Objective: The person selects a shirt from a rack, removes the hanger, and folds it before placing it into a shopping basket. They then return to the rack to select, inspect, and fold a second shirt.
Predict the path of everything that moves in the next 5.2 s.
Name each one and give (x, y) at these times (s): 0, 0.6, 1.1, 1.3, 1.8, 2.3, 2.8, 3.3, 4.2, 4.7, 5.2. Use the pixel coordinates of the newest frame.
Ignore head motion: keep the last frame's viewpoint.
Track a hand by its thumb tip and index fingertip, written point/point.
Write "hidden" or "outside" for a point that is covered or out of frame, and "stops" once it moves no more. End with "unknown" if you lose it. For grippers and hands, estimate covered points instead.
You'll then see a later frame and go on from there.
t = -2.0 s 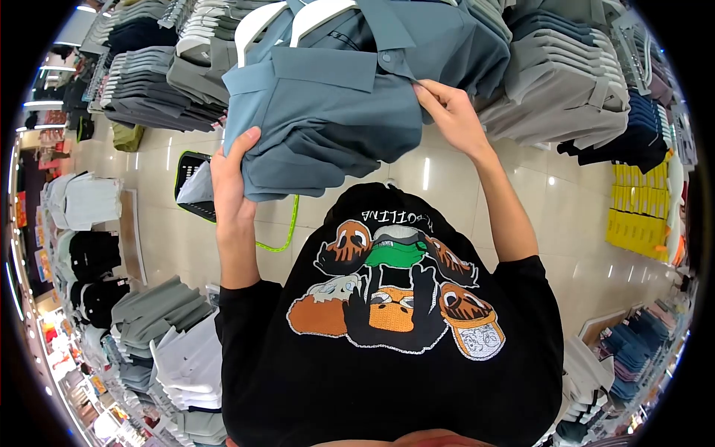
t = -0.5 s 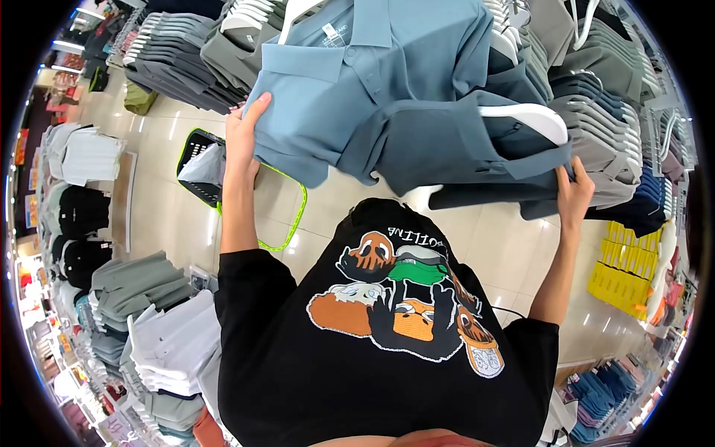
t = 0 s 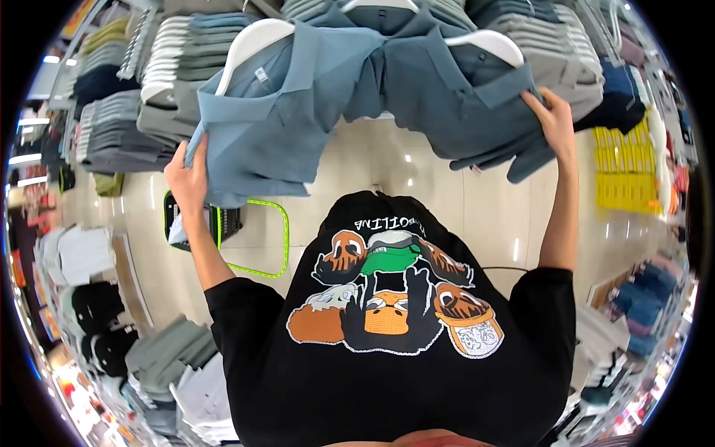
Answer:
light blue polo shirt: (279, 123) (307, 116) (336, 118) (342, 118) (327, 114) (274, 136) (262, 182) (282, 155) (287, 165) (228, 137) (182, 141)
dark teal polo shirt on hanger: (458, 101) (480, 112) (489, 134) (480, 137) (501, 165) (427, 99) (375, 71) (379, 60) (418, 65) stops
white plastic hanger: (259, 36) (265, 39) (284, 43) (314, 54) (327, 62) (275, 85) (256, 132) (237, 113) (190, 122) (163, 87) (143, 102)
left hand: (202, 137)/(197, 152) (214, 132)/(215, 139) (230, 132)/(233, 133) (236, 132)/(228, 143) (235, 121)/(230, 125) (205, 162)/(200, 167) (191, 215)/(188, 224) (190, 208)/(187, 221) (205, 218)/(220, 220) (160, 176)/(169, 173) (143, 161)/(150, 159)
right hand: (525, 94)/(526, 97) (526, 101)/(526, 107) (530, 115)/(520, 119) (530, 117)/(529, 127) (545, 166)/(557, 172) (496, 50)/(506, 46) (434, 29)/(439, 25) (445, 25)/(449, 11) (368, 133)/(368, 121) (294, 125)/(317, 109) (248, 75)/(253, 66)

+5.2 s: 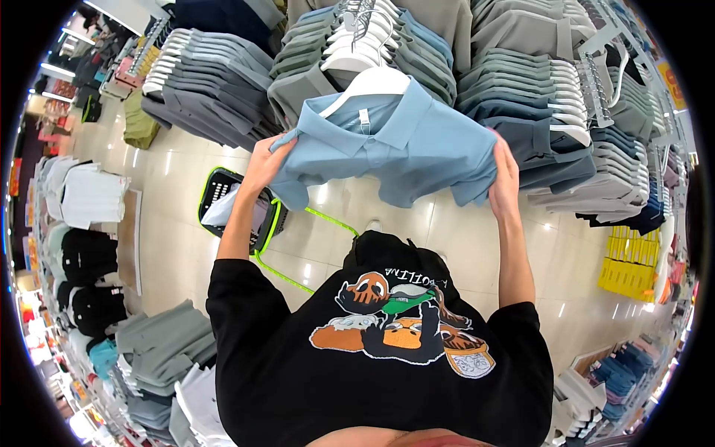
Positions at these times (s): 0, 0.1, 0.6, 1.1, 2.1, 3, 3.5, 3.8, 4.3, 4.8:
light blue polo shirt: (385, 151) (377, 139) (368, 138) (365, 151) (339, 148) (358, 151) (379, 151) (381, 152) (394, 158) (403, 169)
white plastic hanger: (378, 80) (363, 71) (357, 72) hidden hidden hidden (361, 74) stops
left hand: (294, 140)/(297, 140) (287, 134)/(291, 135) (291, 131)/(291, 131) (279, 169)/(280, 173) (291, 197)/(292, 198) (276, 144)/(292, 135) (394, 175)/(398, 174) (408, 182)/(411, 180) (407, 185)/(414, 181) (368, 190)/(374, 186)
right hand: (506, 142)/(494, 127) (489, 135)/(475, 130) (459, 138)/(453, 131) (446, 167)/(447, 169) (366, 119)/(366, 110) (426, 205)/(426, 205) (396, 239)/(397, 231) (430, 193)/(396, 181) (444, 193)/(416, 180) (472, 218)/(479, 199)

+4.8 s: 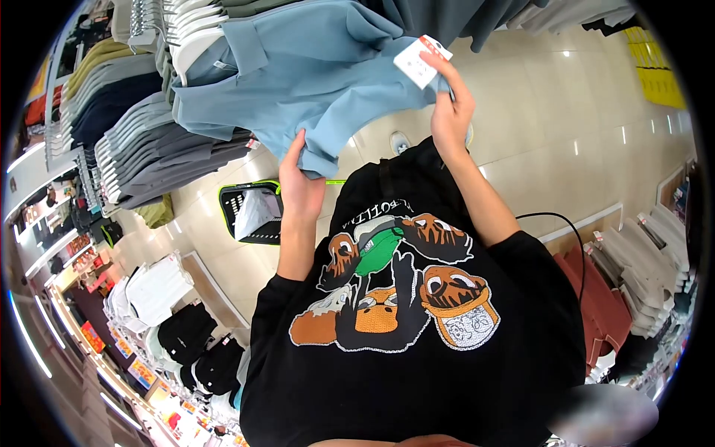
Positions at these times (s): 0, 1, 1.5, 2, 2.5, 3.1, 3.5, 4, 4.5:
light blue polo shirt: (313, 87) (253, 106) (244, 119) (261, 110) (265, 114) (280, 108) (289, 109) (276, 106) (261, 115)
left hand: (300, 134)/(309, 123) (301, 146)/(306, 147) (232, 148)/(213, 139) (235, 104)/(232, 90) (243, 97)/(251, 92) (261, 94)/(259, 85) (269, 96)/(275, 99) (217, 118)/(221, 116) (222, 132)/(220, 128)
right hand: (441, 81)/(429, 53) (234, 99)/(222, 86) (231, 98)/(230, 88) (251, 84)/(240, 70) (256, 95)/(250, 78) (298, 88)/(297, 70) (289, 101)/(299, 78) (338, 58)/(348, 32) (214, 44)/(204, 24)

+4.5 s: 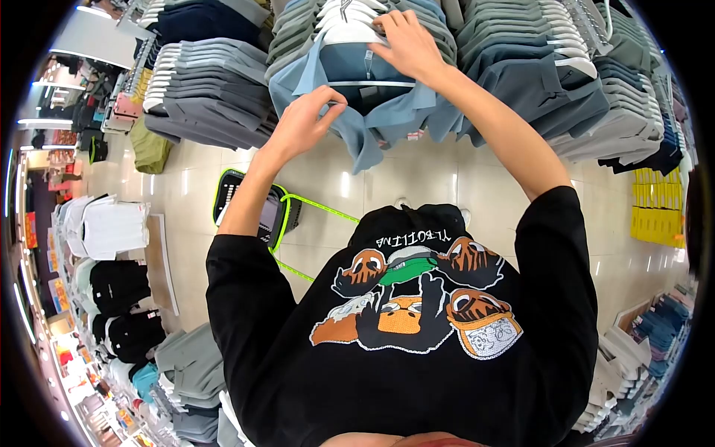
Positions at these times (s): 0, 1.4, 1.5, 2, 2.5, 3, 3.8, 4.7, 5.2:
light blue polo shirt: (374, 117) (376, 132) (385, 130) (438, 126) (374, 117) (303, 95) (257, 94) (218, 87) (206, 83)
white plastic hanger: (355, 34) (426, 100) (436, 103) (482, 87) (363, 12) outside (262, 23) hidden hidden
left hand: (342, 108)/(340, 104) (305, 110)/(306, 104) (312, 105)/(313, 100) (369, 111)/(382, 102) (367, 106)/(368, 107) (291, 83)/(297, 84) (261, 98)/(262, 96) (215, 83)/(216, 81) (166, 69)/(166, 55)
right hand: (371, 42)/(377, 22) (450, 117)/(445, 105) (463, 123)/(459, 114) (530, 123)/(517, 119) (404, 31)/(386, 36) outside (251, 11)/(253, 18) (232, 40)/(230, 51) (270, 83)/(268, 75)

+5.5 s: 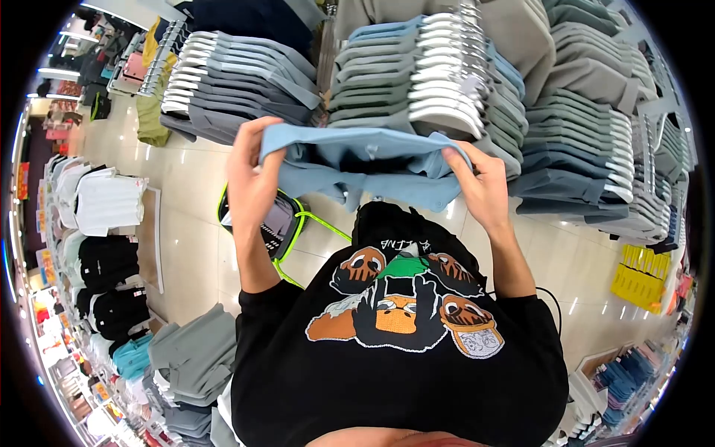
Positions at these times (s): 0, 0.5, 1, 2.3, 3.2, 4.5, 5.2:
light blue polo shirt: (363, 165) (493, 239) (522, 234) (583, 275) (571, 265) (565, 250) (485, 312)
left hand: (282, 140)/(278, 122) (467, 222)/(461, 213) (492, 210)/(495, 196) (570, 295)/(592, 258) (550, 254)/(567, 228) (503, 230)/(493, 224) (405, 219)/(394, 216)
right hand: (444, 154)/(441, 142) (525, 254)/(508, 240) (562, 243)/(563, 231) (564, 297)/(603, 263) (577, 277)/(579, 258) (613, 259)/(607, 243) (510, 381)/(503, 357)

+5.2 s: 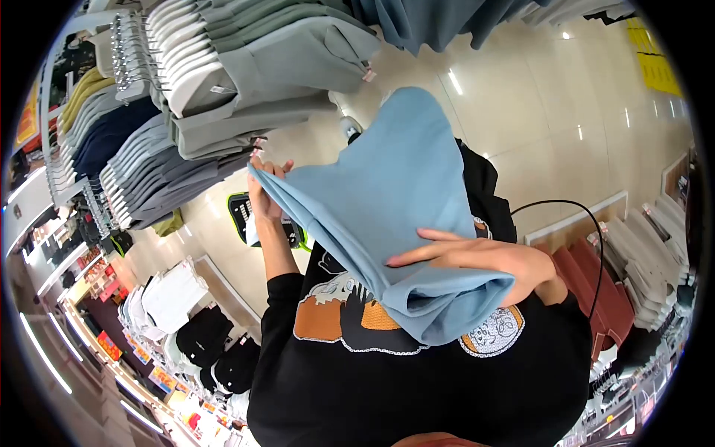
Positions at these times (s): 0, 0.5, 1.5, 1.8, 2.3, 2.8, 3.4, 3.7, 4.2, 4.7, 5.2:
light blue polo shirt: (397, 212) (417, 237) (433, 213) (423, 215) (409, 156) (426, 159) (435, 198) (469, 195) (451, 126) (332, 148) (329, 224)
left hand: (259, 172)/(259, 175) (447, 172)/(452, 135) (396, 302)/(426, 272) (379, 287)/(388, 262) (340, 124)/(331, 99) (375, 93)/(387, 94) (405, 137)/(414, 124) (400, 209)/(425, 186) (424, 158)/(413, 148) (322, 182)/(313, 149) (333, 247)/(332, 240)
right hand: (458, 319)/(419, 283) (452, 326)/(402, 285) (428, 178)/(427, 154) (426, 188)/(413, 160) (454, 263)/(422, 225) (448, 261)/(433, 234) (463, 249)/(449, 231) (514, 216)/(499, 187) (492, 91)/(472, 92) (373, 104)/(357, 129) (340, 220)/(350, 203)

